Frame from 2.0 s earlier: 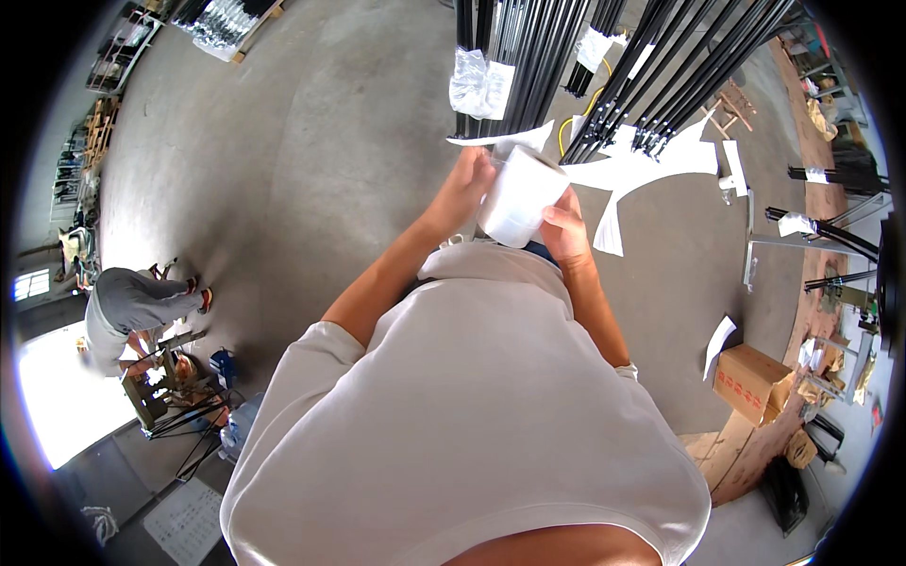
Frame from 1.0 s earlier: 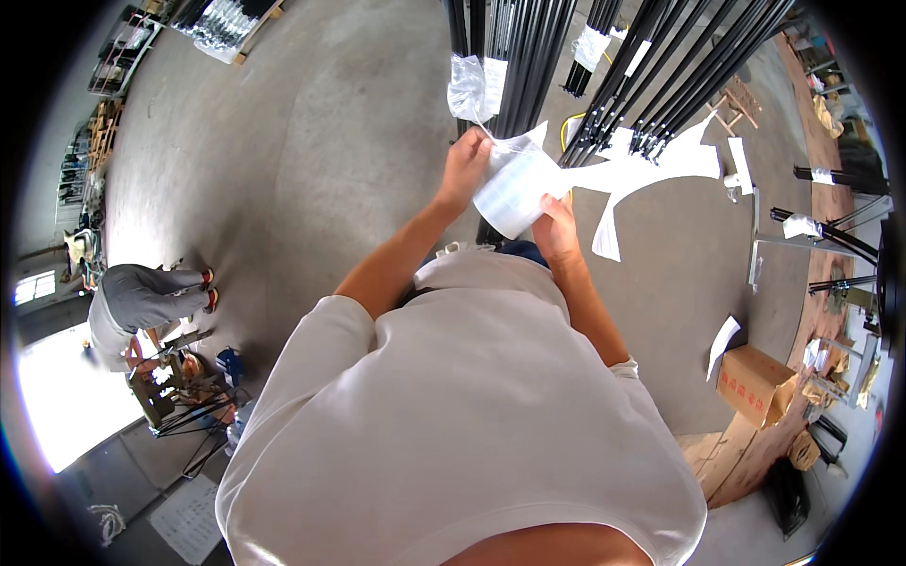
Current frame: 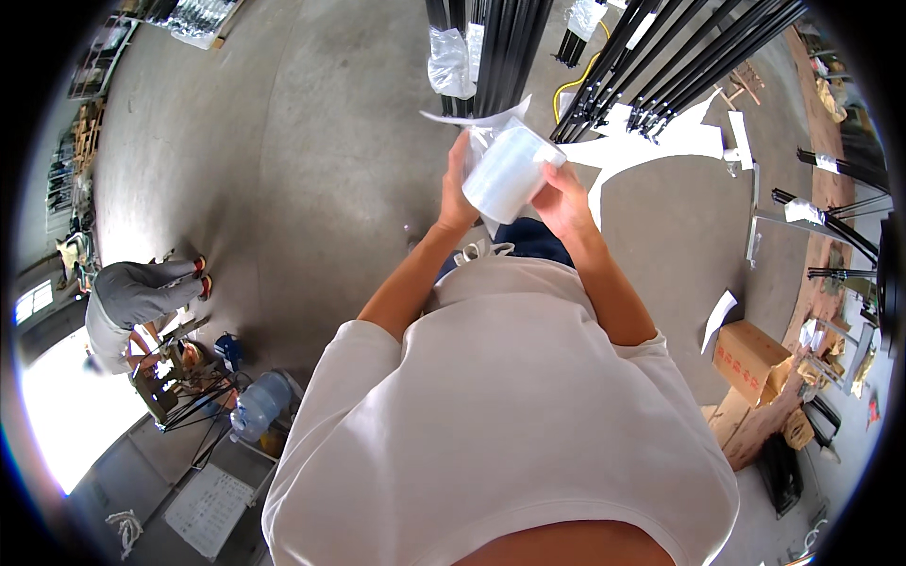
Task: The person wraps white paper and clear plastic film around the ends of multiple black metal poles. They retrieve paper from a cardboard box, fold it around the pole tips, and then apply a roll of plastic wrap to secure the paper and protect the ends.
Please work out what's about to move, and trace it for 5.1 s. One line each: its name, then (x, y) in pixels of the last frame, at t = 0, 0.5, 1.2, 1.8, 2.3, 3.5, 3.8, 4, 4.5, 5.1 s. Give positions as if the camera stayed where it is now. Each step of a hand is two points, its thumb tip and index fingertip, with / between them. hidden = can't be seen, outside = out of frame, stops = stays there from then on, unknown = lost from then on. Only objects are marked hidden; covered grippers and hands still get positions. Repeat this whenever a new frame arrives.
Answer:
roll of clear plastic film: (511, 171) (464, 167) (380, 164) (377, 168) (516, 209) (570, 161) (498, 101) (377, 121) (354, 157) (354, 227)
bundle of black poles with wrapped end: (510, 54) (495, 71) (486, 67) (487, 55) (459, 57) (473, 55) (458, 65) (450, 67) (457, 57) (479, 57)
white foam paper wrapper: (484, 127) (478, 191) (463, 211) (452, 212) (427, 170) (462, 187) (450, 201) (440, 205) (440, 204) (457, 196)
left hand: (501, 177)/(467, 133) (491, 232)/(449, 170) (427, 232)/(410, 196) (408, 200)/(354, 170) (510, 273)/(467, 176) (465, 137)/(470, 128) (437, 150)/(456, 145) (426, 148)/(450, 151) (362, 187)/(358, 152) (385, 257)/(361, 215)
right hand: (550, 164)/(525, 137) (492, 109)/(494, 73) (408, 156)/(365, 119) (464, 160)/(422, 130) (427, 156)/(417, 147) (612, 149)/(551, 126) (496, 89)/(474, 87) (404, 120)/(389, 111) (364, 130)/(350, 127) (487, 153)/(455, 139)

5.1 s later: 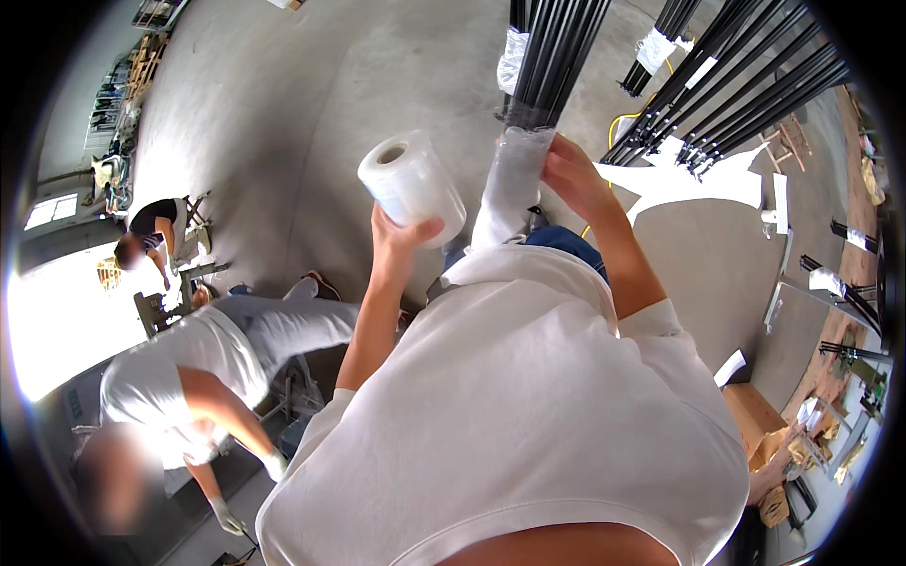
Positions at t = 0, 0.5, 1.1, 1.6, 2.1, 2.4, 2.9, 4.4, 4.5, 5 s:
roll of clear plastic film: (412, 187) (395, 178) (399, 149) (432, 173) (532, 199) (533, 192) (548, 185) hidden (405, 134) (367, 154)
bundle of black poles with wrapped end: (556, 64) (534, 61) (555, 68) (530, 52) (507, 47) (507, 47) (494, 44) (465, 70) (453, 71) (439, 79)
white foam paper wrapper: (512, 184) (500, 165) (527, 165) (502, 142) (493, 127) (493, 127) (480, 120) (452, 161) (441, 161) (413, 173)
left hand: (436, 220)/(419, 180) (398, 211)/(401, 164) (388, 179)/(404, 139) (436, 233)/(446, 173) (514, 232)/(514, 172) (467, 182)/(466, 137) (499, 151)/(477, 121) (462, 194)/(446, 171) (453, 193)/(431, 174) (369, 198)/(352, 152)
right hand: (549, 149)/(521, 132) (482, 197)/(468, 209) (549, 214)/(547, 211) (514, 186)/(516, 171) (532, 236)/(521, 178) (553, 215)/(531, 166) (568, 201)/(542, 166) (450, 160)/(463, 140) (429, 155)/(434, 133) (394, 172)/(386, 150)

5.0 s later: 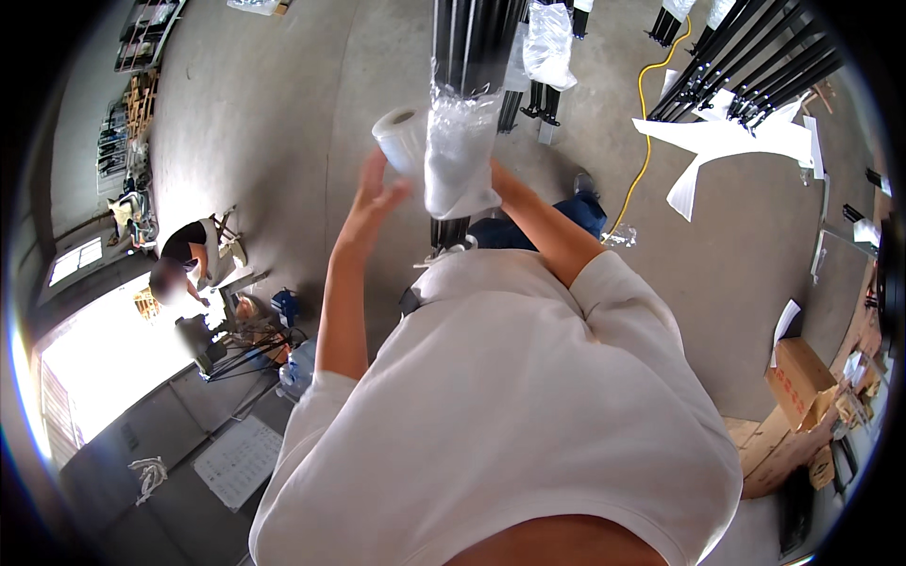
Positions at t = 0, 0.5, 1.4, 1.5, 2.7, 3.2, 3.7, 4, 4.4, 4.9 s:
roll of clear plastic film: (403, 141) (390, 152) (624, 375) (596, 315) (505, 130) (551, 141) (710, 134) (817, 75) hidden hidden
bundle of black poles with wrapped end: (473, 45) (512, 17) outside outside outside hidden hidden hidden hidden hidden
white foam paper wrapper: (462, 156) (483, 146) (484, 142) (498, 141) (562, 86) (574, 44) stops
left hand: (414, 191)/(384, 142) (389, 185)/(413, 140) (543, 411)/(652, 324) (526, 386)/(627, 284) (491, 152)/(518, 116) (550, 155)/(561, 123) (703, 167)/(689, 112) (810, 130)/(791, 30) unknown
right hand: (440, 158)/(424, 133) (519, 131)/(451, 114) (498, 144)/(450, 130) (534, 129)/(458, 130) (562, 42)/(554, 35) (581, 101)/(589, 77) (709, 148)/(725, 113) unknown

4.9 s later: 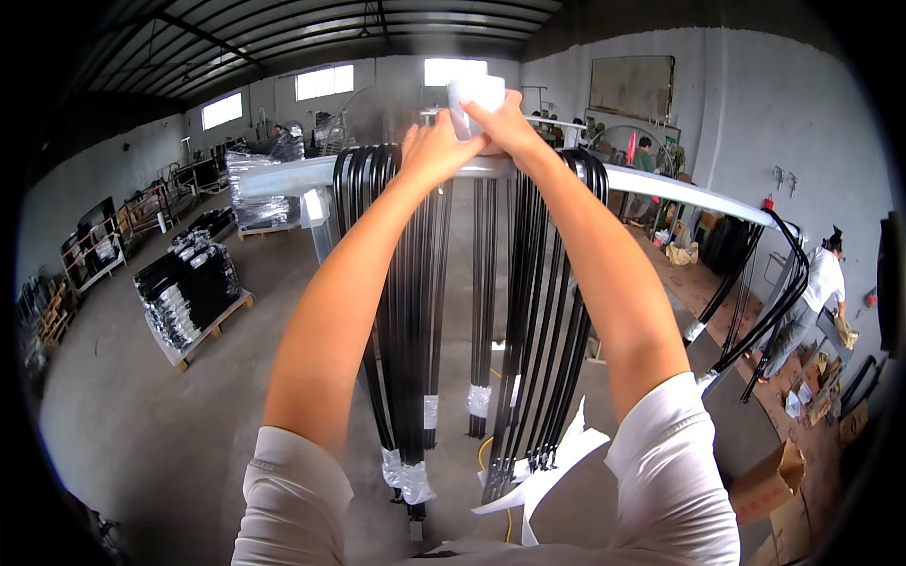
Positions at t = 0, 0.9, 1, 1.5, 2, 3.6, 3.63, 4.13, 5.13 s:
long white foam paper sheet: (548, 480) (548, 480) (548, 480) (548, 480) (548, 480) (574, 484) (572, 480) (525, 488) (476, 403)
bunch of bare black poles: (527, 325) (527, 325) (527, 325) (527, 325) (527, 325) (527, 325) (556, 400) (546, 400) (475, 444)
left hand: (492, 139)/(446, 118) (505, 151)/(438, 113) (499, 148)/(437, 113) outside outside (501, 461)/(482, 444) (504, 450)/(488, 433) (506, 443)/(510, 439) (490, 466)/(500, 466)
right hand: (459, 98)/(495, 98) (484, 114)/(490, 105) (509, 103)/(519, 95) outside/(774, 561) (679, 554)/(698, 530) (585, 485)/(577, 487) (580, 485)/(571, 485) (544, 480)/(534, 478) (503, 401)/(503, 388)

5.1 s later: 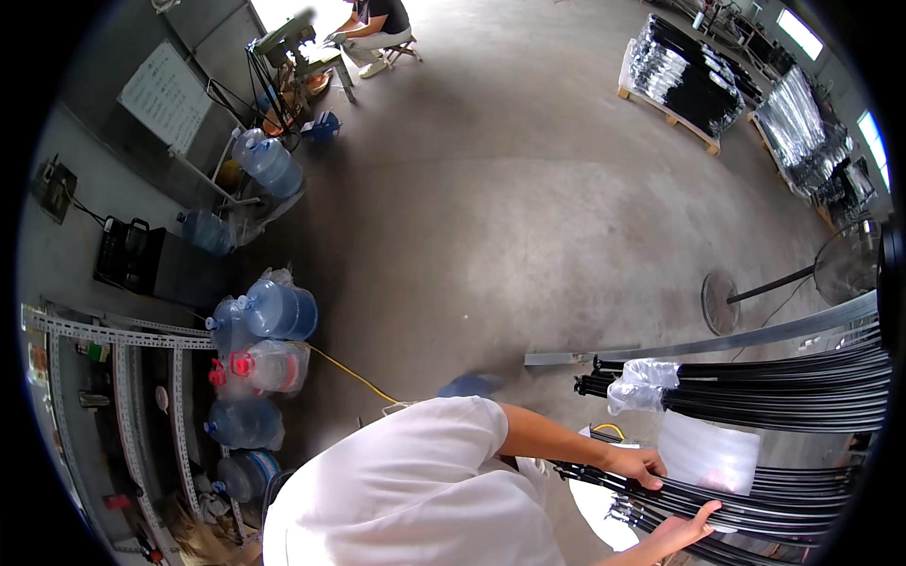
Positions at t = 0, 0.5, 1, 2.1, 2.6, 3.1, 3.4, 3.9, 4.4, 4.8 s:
long white foam paper sheet: (708, 453) (718, 440) (730, 445) (716, 459) (718, 506) (598, 414) (603, 382) (575, 341) (533, 334) (547, 354)
bunch of bare black poles: (736, 511) hidden hidden (753, 524) (793, 515) (745, 498) stops
left hand: (660, 486)/(652, 491) (644, 474)/(643, 476) (645, 478)/(650, 477) (652, 504)/(659, 491) (660, 484)/(654, 486) (580, 386)/(586, 393) (545, 355)/(564, 350) (468, 312)/(478, 308) (422, 269)/(423, 268) (469, 317)/(500, 294)
right hand: (722, 496)/(724, 488) (706, 484)/(701, 484) (706, 491)/(708, 487) (705, 508)/(702, 509) (676, 552)/(675, 540) (652, 442)/(661, 425) (643, 407)/(664, 389) (672, 387)/(668, 372) (623, 390)/(625, 382) (627, 427)/(629, 412)

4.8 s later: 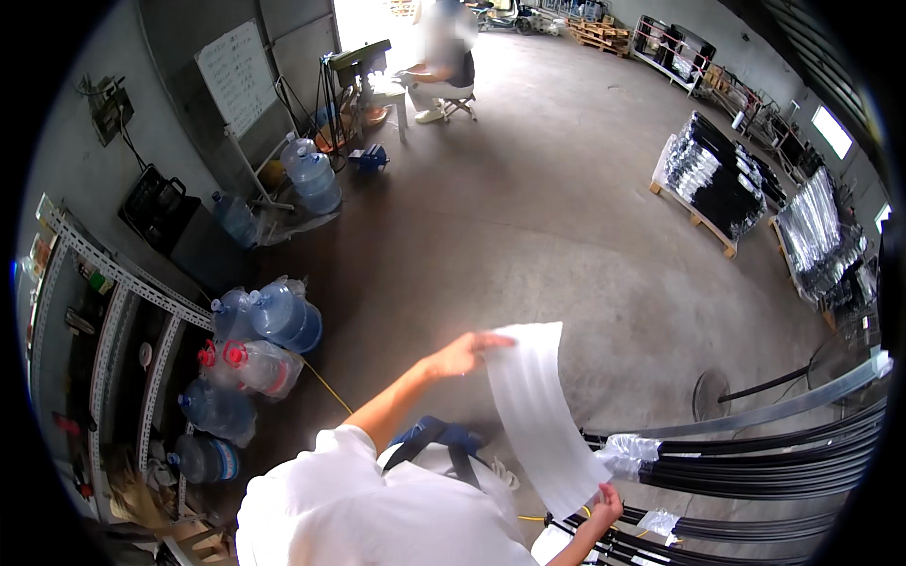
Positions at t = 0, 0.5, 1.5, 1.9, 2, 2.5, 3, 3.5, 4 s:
long white foam paper sheet: (538, 417) (563, 471) (558, 443) (548, 461) (548, 481) (513, 531) (527, 521) stops
bunch of bare black poles: (651, 553) (651, 553) (651, 553) (651, 553) (651, 553) (649, 542) (639, 533) (643, 540) outside
left hand: (480, 363)/(513, 349) (550, 464)/(566, 473) (567, 416)/(573, 420) (550, 403)/(555, 406) (567, 429)/(571, 434) (613, 541)/(630, 532) (598, 526)/(612, 528) (586, 524)/(599, 522) (563, 530)/(575, 530)
right hand: (599, 500)/(603, 487) (565, 496)/(589, 472) (575, 467)/(586, 457) (561, 490)/(560, 496) (555, 510)/(554, 513) (526, 543)/(519, 544) (548, 530)/(553, 528) (546, 527)/(551, 525) (546, 539)/(548, 537)

